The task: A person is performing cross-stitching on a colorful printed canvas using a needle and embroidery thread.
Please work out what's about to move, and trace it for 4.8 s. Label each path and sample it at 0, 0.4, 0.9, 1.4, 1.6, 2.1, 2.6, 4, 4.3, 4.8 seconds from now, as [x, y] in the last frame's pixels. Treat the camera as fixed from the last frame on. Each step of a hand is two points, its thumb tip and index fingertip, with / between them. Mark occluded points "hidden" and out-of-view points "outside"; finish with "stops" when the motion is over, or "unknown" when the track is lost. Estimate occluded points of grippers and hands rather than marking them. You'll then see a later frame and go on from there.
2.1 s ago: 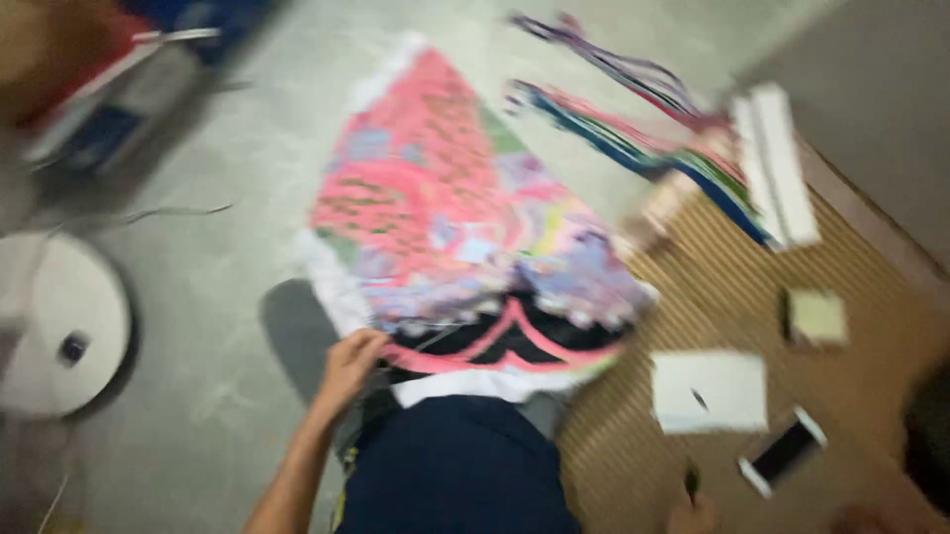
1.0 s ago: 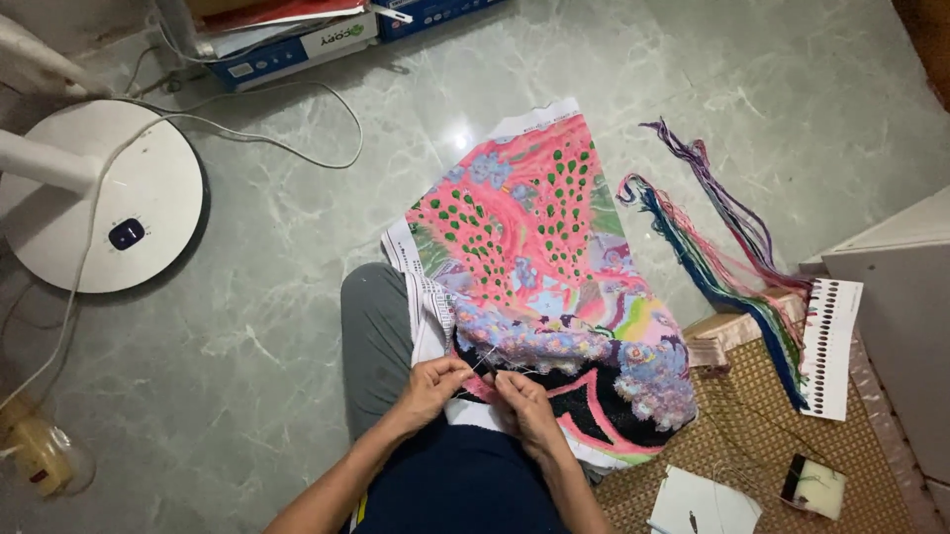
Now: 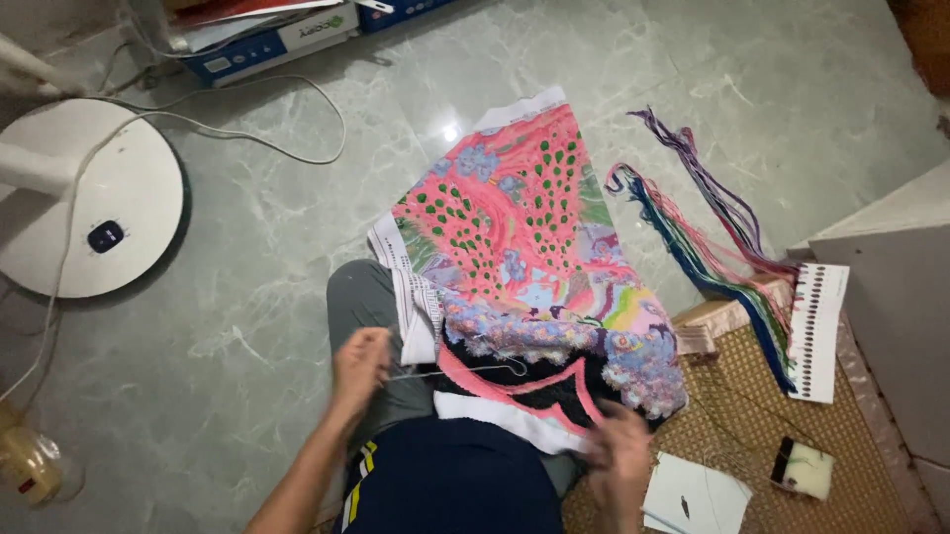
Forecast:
needle with pale embroidery thread: [386, 335] [330, 317] [314, 310] [313, 309] [312, 313] [306, 314] [209, 373] outside outside [213, 460]
small black thread snips: [603, 420] [655, 506] hidden hidden hidden hidden hidden hidden hidden hidden
left hand: [385, 340]/[391, 337] [324, 328]/[328, 330] [302, 326]/[310, 325] [302, 326]/[312, 324] [299, 328]/[311, 326] [289, 333]/[300, 330] [202, 375]/[204, 368] outside outside outside/[3, 466]
right hand: [607, 434]/[595, 425] [652, 487]/[657, 495] [498, 357]/[496, 348] [378, 330]/[383, 357] [395, 343]/[393, 355] [397, 373]/[388, 383] [501, 345]/[496, 331] [292, 429]/[291, 428] [251, 483]/[246, 484] [215, 454]/[220, 461]

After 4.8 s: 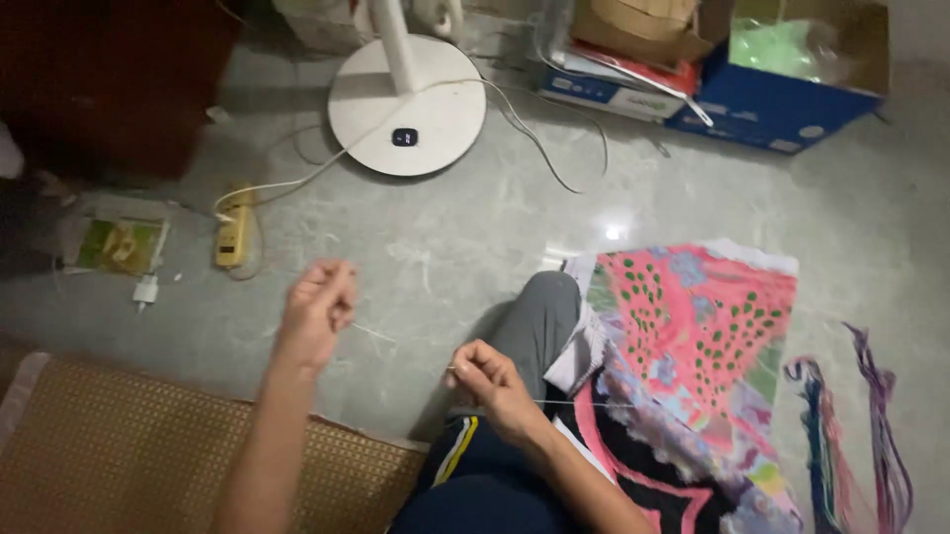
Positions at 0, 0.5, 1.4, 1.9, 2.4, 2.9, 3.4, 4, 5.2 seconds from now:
colorful printed cross-stitch canvas: [683, 389] [683, 389] [683, 389] [683, 389] [692, 416] [729, 441] [657, 404] [665, 384] [674, 379]
needle with pale embroidery thread: [450, 368] [456, 367] [594, 405] [663, 506] outside outside [623, 469] [630, 456] [648, 458]
left hand: [343, 274]/[346, 270] [437, 386]/[446, 359] [585, 400]/[593, 398] [556, 405]/[559, 395] [599, 394]/[584, 394] [665, 458]/[674, 433] [580, 436]/[586, 408] [604, 448]/[609, 406] [619, 453]/[623, 418]
right hand: [459, 366]/[456, 372] [472, 354]/[467, 362] [590, 418]/[597, 409] outside outside outside [629, 494]/[629, 473] [632, 472]/[638, 456] [649, 470]/[654, 454]

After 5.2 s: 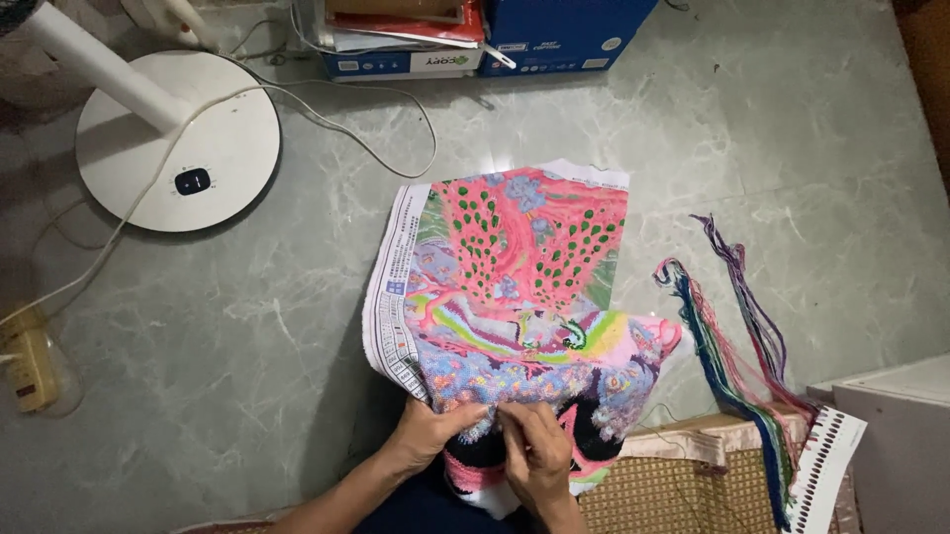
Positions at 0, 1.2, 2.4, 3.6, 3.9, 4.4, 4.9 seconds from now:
colorful printed cross-stitch canvas: [508, 323] [526, 326] [542, 323] [540, 324] [540, 326] [548, 327] [548, 327]
needle with pale embroidery thread: [497, 409] [523, 423] [561, 443] [549, 432] [549, 437] [566, 441] [557, 447]
left hand: [476, 414]/[474, 378] [504, 427]/[499, 392] [531, 439]/[532, 410] [525, 434]/[520, 414] [518, 432]/[512, 390] [554, 445]/[555, 441] [545, 409]/[544, 407]
right hand: [503, 420]/[500, 404] [533, 437]/[530, 419] [568, 459]/[566, 442] [556, 442]/[552, 436] [565, 442]/[558, 437] [570, 448]/[564, 443] [573, 452]/[567, 447]

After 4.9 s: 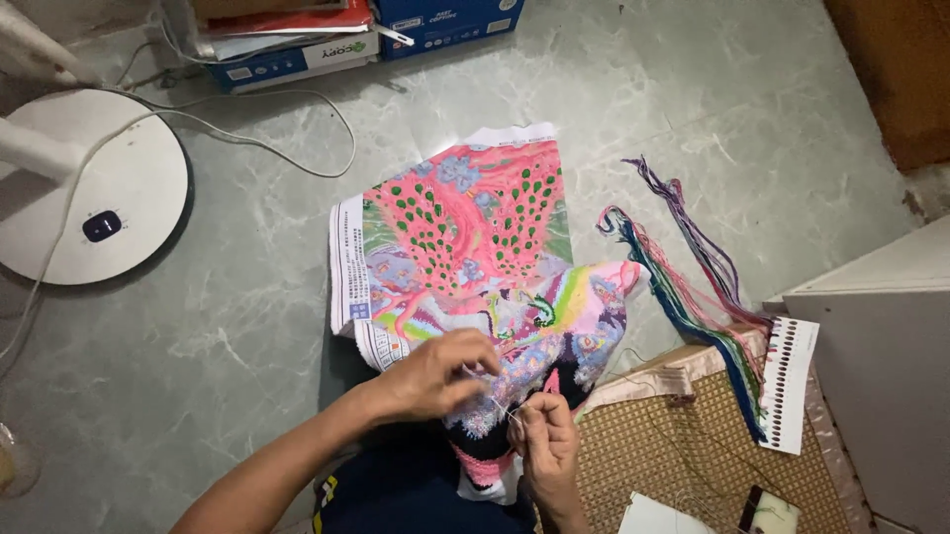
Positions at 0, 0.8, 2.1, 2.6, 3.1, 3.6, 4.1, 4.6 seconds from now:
needle with pale embroidery thread: [509, 412] [512, 414] [498, 428] [525, 376] [508, 384] [533, 397] [518, 426] [503, 421]
left hand: [487, 379]/[486, 377] [491, 417]/[499, 403] [487, 418]/[492, 389] [480, 423]/[489, 398] [496, 402]/[500, 376] [486, 429]/[492, 385] stops
right hand: [529, 413]/[523, 410] [529, 416]/[522, 415] [506, 446]/[499, 437] [527, 386]/[526, 375] [512, 389]/[514, 377] [536, 402]/[537, 391] [523, 441]/[520, 427] [508, 435]/[507, 419]

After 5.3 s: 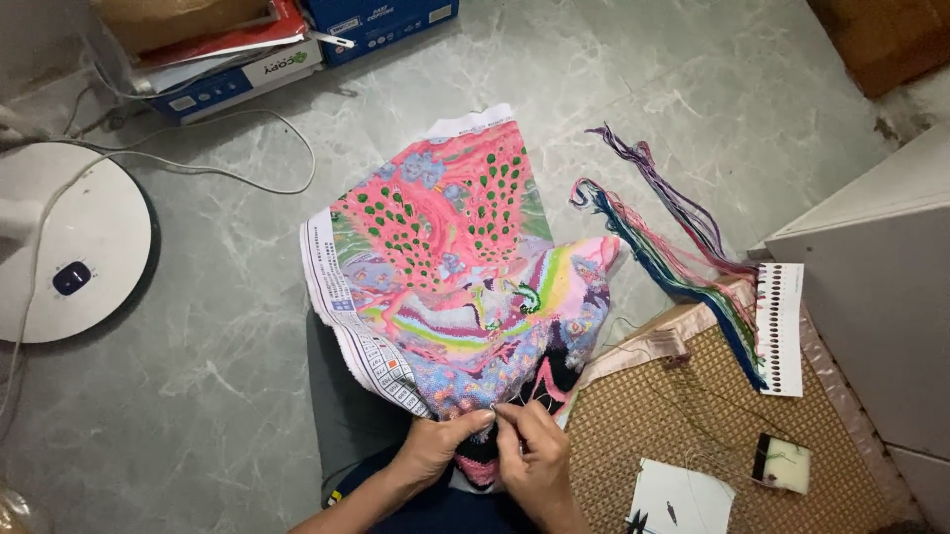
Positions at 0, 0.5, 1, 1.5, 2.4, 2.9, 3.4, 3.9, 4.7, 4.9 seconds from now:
needle with pale embroidery thread: [493, 409] [496, 406] [500, 406] [496, 399] [496, 400] [496, 405] [497, 408] [498, 406] [495, 388] [496, 384]
left hand: [482, 421]/[479, 388] [487, 420]/[483, 395] [491, 419]/[485, 400] [483, 395]/[487, 385] [485, 400]/[489, 399] [483, 402]/[489, 399] [485, 408]/[494, 402] [485, 407]/[492, 405] [485, 417]/[493, 384] [478, 419]/[486, 365]
right hand: [503, 425]/[496, 410] [505, 419]/[499, 407] [509, 416]/[503, 405] [503, 412]/[499, 398] [500, 413]/[500, 400] [502, 417]/[503, 405] [503, 420]/[499, 412] [502, 418]/[500, 414] [501, 401]/[500, 380] [502, 387]/[500, 388]

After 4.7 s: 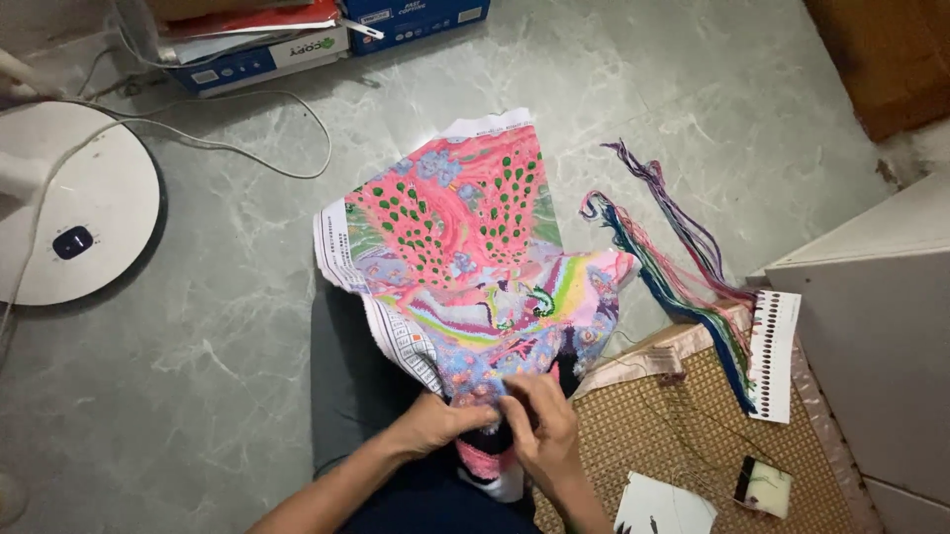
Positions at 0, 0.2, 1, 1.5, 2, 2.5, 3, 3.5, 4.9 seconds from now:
needle with pale embroidery thread: [502, 389] [503, 385] [540, 312] [832, 315] [655, 325] [499, 373] [488, 384] stops
left hand: [487, 417]/[496, 384] [480, 418]/[490, 364] [491, 410]/[488, 360] [481, 400]/[483, 356] [468, 391]/[474, 368] [471, 389]/[473, 385] [470, 391]/[475, 365] [469, 393]/[474, 370] [469, 395]/[473, 386]
right hand: [506, 402]/[507, 381] [508, 388]/[507, 389] [552, 312]/[551, 319] [858, 317]/[850, 321] [657, 324]/[658, 326] [507, 384]/[495, 374] [500, 400]/[492, 380] [501, 399]/[491, 383] [498, 400]/[490, 389]

